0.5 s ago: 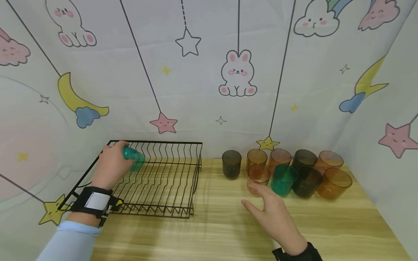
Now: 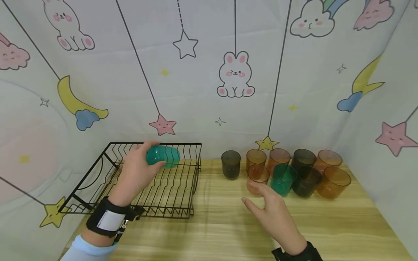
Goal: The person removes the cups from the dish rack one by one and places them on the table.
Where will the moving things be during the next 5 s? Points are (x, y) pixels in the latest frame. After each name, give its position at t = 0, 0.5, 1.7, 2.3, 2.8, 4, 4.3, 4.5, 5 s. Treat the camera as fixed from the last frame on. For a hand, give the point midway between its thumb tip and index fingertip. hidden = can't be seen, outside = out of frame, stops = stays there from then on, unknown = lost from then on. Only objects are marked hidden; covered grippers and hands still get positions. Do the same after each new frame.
translucent green cup: (163, 156) (189, 165) (226, 181) (226, 183) (228, 186) (225, 192) (226, 187) (227, 183) (230, 180)
left hand: (160, 152) (183, 164) (213, 185) (216, 186) (219, 189) (219, 194) (216, 193) stops
right hand: (240, 189) (241, 189) (238, 184) (238, 182) (235, 181) (222, 185) (223, 182) (224, 180) (228, 178)

